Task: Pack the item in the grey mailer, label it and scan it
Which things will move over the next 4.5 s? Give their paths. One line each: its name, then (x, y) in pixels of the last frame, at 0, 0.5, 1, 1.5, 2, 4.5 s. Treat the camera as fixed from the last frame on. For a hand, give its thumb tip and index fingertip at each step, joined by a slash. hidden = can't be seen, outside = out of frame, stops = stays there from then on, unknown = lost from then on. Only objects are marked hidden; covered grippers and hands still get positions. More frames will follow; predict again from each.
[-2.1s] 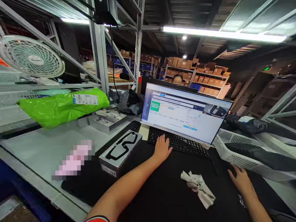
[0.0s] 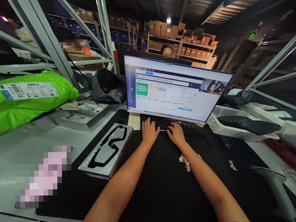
silver box with black glasses graphic: (106, 150) (106, 150) (106, 150) (106, 150) (106, 150) (147, 155)
grey handheld barcode scanner: (275, 183) (275, 183) (275, 183) (275, 183) hidden (263, 178)
left hand: (157, 127)/(154, 122) (157, 128)/(156, 126) (157, 129)/(156, 126) (164, 130)/(162, 125) (129, 167)/(118, 152) (142, 178)/(148, 168)
right hand: (168, 130)/(167, 129) (165, 127)/(164, 123) (173, 129)/(173, 124) (218, 139)/(221, 134) (218, 139)/(220, 135) (248, 172)/(243, 180)

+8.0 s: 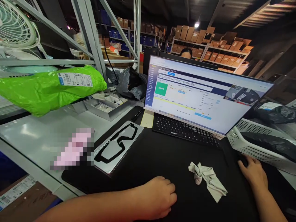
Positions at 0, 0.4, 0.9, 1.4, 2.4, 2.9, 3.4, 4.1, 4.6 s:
left hand: (172, 211)/(168, 201) (171, 212)/(168, 202) (171, 212)/(168, 201) (171, 212)/(168, 201) (171, 211)/(168, 201) (168, 208)/(171, 201) (168, 207)/(171, 200) (168, 206)/(173, 199) (167, 205)/(173, 199)

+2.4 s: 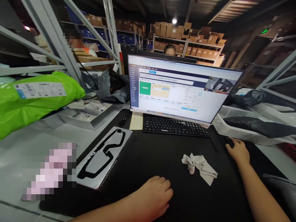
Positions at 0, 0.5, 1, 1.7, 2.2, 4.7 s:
left hand: (169, 208)/(166, 198) (167, 205)/(169, 197) (167, 204)/(169, 197) (167, 203)/(170, 195) (166, 202)/(170, 195) (161, 202)/(166, 191)

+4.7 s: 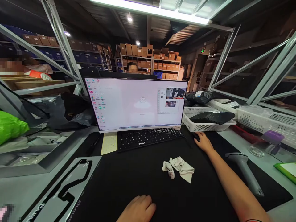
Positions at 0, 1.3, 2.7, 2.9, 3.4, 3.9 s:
left hand: outside/(153, 212) outside/(151, 219) outside/(151, 219) outside/(151, 221) outside/(151, 221) outside

